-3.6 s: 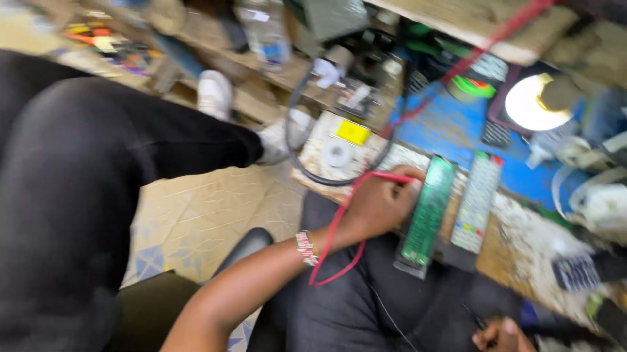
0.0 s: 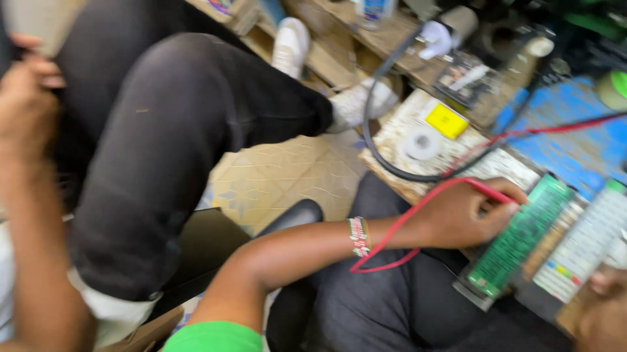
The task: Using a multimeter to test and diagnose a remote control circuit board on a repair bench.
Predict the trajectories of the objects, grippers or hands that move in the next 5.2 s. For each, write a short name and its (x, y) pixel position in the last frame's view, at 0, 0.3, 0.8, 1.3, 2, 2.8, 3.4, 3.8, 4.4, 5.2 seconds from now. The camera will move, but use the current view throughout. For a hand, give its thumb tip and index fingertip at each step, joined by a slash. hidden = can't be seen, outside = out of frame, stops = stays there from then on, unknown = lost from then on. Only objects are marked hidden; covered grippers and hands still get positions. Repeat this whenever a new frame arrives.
red multimeter probe: (492, 193) (492, 193) (498, 194) (490, 191) (493, 191) (489, 189) (496, 187) (497, 190) (503, 185) (498, 183)
black multimeter probe: hidden outside outside outside outside (618, 296) (619, 312) hidden hidden (619, 327)
left hand: (513, 209)/(522, 208) (523, 206)/(533, 204) (531, 207)/(534, 209) (529, 206)/(531, 206) (533, 203)/(532, 202) (526, 200)/(523, 201) (527, 196)/(524, 200) (528, 201)/(527, 205) (536, 194)/(531, 206) (533, 189)/(525, 208)
right hand: outside outside outside outside outside/(621, 265) outside/(608, 289) (622, 300)/(608, 303) outside/(615, 319) unknown

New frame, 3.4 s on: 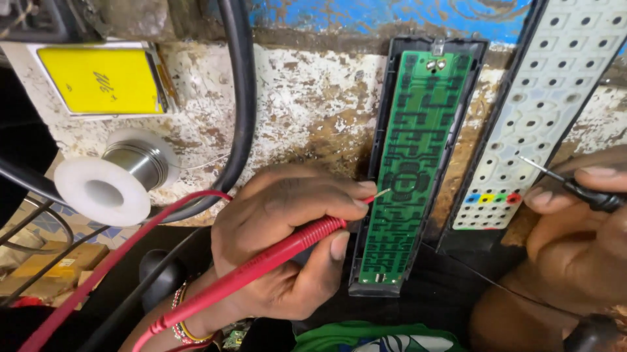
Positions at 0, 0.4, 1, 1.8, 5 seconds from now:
red multimeter probe: (266, 261) (271, 265) (263, 277) (244, 289) (247, 273)
black multimeter probe: (602, 198) hidden hidden (601, 218) hidden
left hand: (342, 231)/(355, 207) (352, 235)/(365, 215) (342, 258)/(363, 241) (323, 266)/(351, 254) (306, 289)/(324, 272)
right hand: (607, 179)/(583, 182) (617, 214)/(592, 217) unknown

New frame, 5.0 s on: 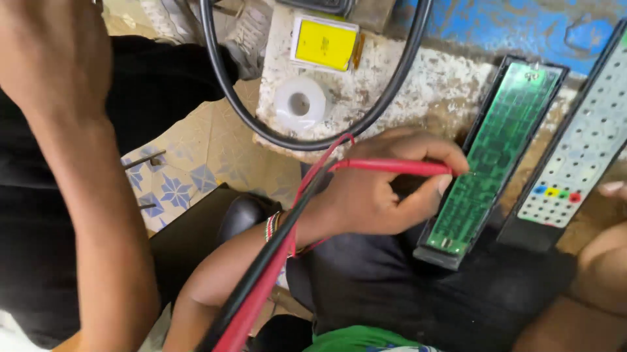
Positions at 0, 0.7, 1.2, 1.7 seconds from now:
red multimeter probe: (402, 167) (403, 172) (402, 157) (406, 152)

